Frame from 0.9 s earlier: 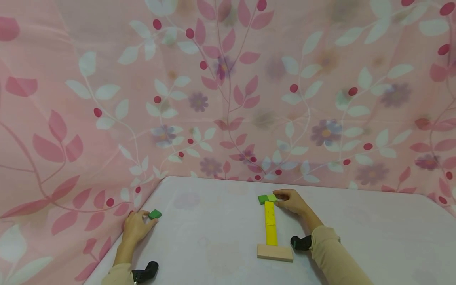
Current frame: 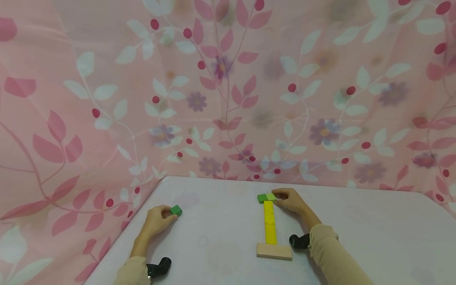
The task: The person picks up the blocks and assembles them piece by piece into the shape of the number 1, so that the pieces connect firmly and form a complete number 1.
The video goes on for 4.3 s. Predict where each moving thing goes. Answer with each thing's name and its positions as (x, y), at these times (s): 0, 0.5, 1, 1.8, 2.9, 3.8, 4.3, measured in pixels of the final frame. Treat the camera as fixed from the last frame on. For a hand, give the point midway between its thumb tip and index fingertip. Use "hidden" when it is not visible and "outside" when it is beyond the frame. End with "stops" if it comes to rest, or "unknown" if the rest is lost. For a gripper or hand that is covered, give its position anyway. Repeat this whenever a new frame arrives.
dark green cube block: (176, 211) (194, 208) (213, 206) (226, 204) (246, 202) (253, 199) (255, 199)
left hand: (171, 215) (190, 211) (209, 210) (223, 207) (243, 205) (250, 202) (251, 201)

